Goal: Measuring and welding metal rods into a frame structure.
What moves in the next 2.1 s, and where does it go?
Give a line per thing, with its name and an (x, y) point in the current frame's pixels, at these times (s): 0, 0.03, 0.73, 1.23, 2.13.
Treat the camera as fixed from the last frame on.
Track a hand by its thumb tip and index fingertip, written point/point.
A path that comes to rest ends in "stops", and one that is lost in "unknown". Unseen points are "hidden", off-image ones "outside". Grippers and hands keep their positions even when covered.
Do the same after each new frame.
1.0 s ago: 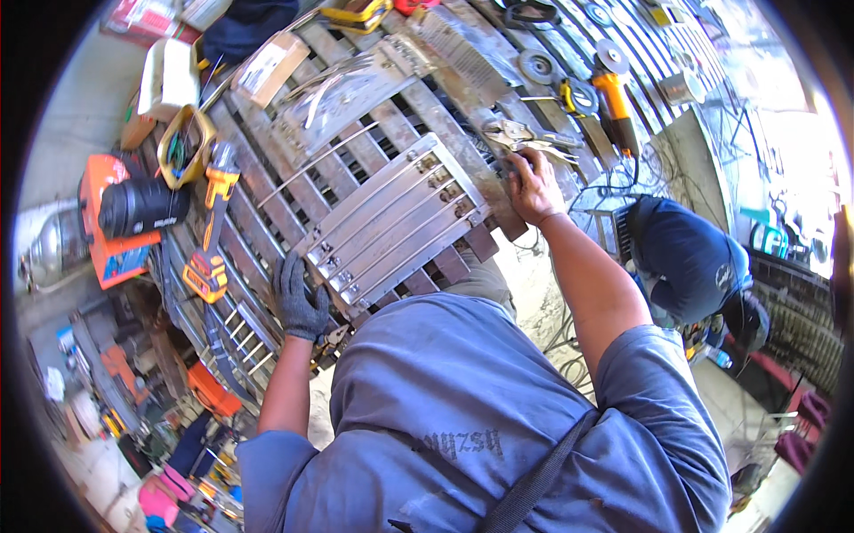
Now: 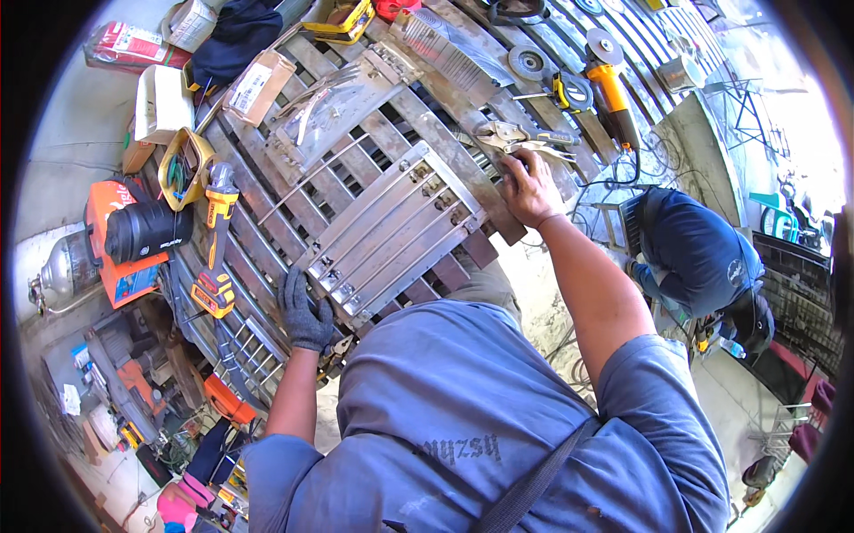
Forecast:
left hand: (321, 301)/(300, 273) (321, 301)/(300, 273) (395, 267)/(368, 230) (405, 241)/(384, 209) (420, 203)/(398, 184)
right hand: (510, 179)/(505, 160) (510, 178)/(505, 159) (489, 218)/(475, 204) (451, 274)/(429, 250) (448, 269)/(428, 247)

